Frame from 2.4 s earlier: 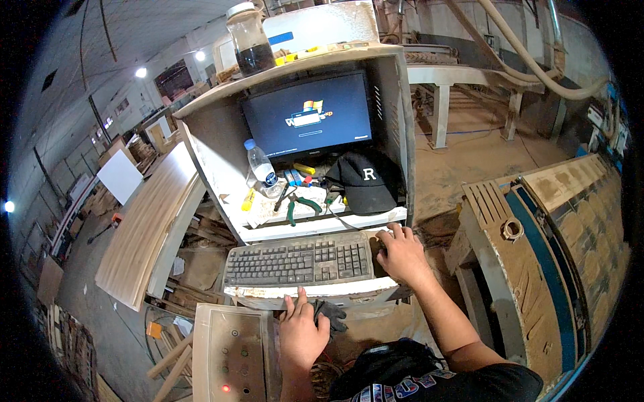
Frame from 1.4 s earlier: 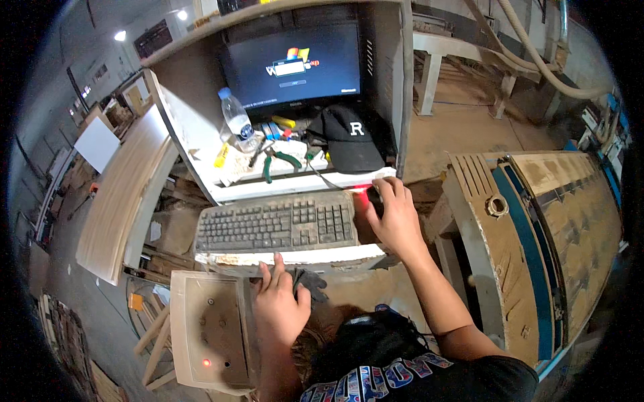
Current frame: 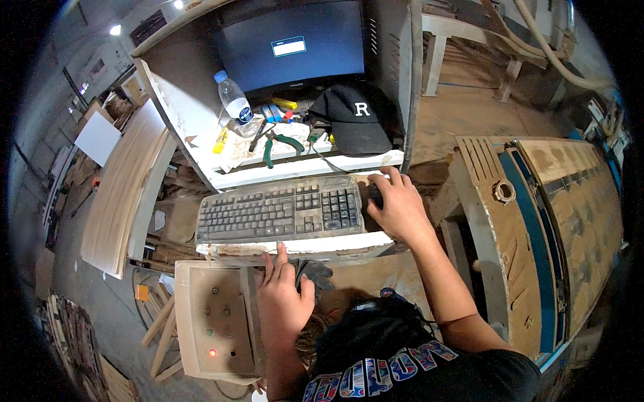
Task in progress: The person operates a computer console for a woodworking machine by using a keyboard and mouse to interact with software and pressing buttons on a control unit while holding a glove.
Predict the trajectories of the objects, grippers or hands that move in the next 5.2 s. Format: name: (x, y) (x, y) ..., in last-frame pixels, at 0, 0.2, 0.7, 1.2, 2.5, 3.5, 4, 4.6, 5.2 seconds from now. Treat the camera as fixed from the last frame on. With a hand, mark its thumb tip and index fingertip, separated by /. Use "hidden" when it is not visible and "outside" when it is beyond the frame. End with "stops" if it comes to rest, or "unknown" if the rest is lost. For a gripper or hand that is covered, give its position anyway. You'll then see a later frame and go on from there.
left hand: (302, 276)/(288, 262) (301, 276)/(286, 251) (302, 276)/(289, 263) (301, 275)/(289, 265) (300, 275)/(283, 241) (301, 275)/(284, 247) (300, 274)/(288, 261) stops

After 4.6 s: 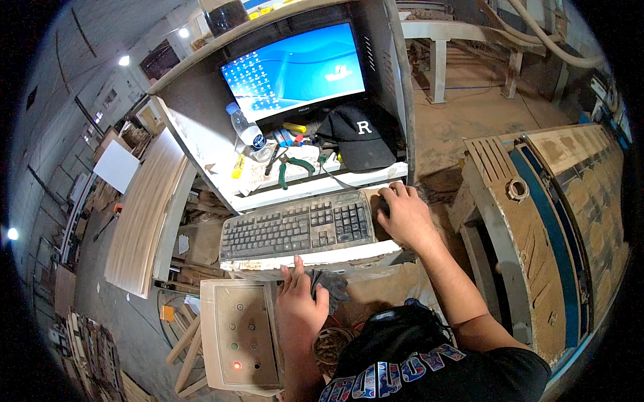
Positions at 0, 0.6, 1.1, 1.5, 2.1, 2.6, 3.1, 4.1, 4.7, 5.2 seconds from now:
left hand: (318, 285)/(307, 277) (317, 286)/(307, 277) (317, 286)/(302, 263) (317, 286)/(299, 256) (318, 285)/(306, 277) (318, 286)/(307, 278) (317, 286)/(306, 279) (316, 285)/(306, 279) (316, 285)/(304, 270) (316, 286)/(304, 272)

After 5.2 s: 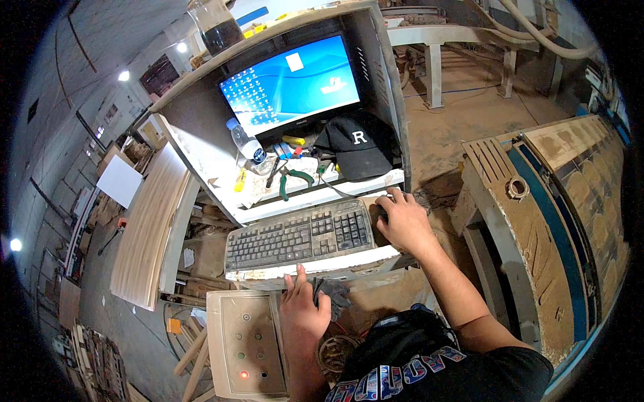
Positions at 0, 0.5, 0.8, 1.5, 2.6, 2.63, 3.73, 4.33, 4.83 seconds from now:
left hand: (319, 293)/(307, 280) (319, 293)/(308, 285) (319, 295)/(303, 267) (320, 294)/(304, 271) (323, 293)/(310, 279) (323, 293)/(310, 279) (322, 293)/(308, 278) (322, 293)/(306, 272) (322, 293)/(305, 271)

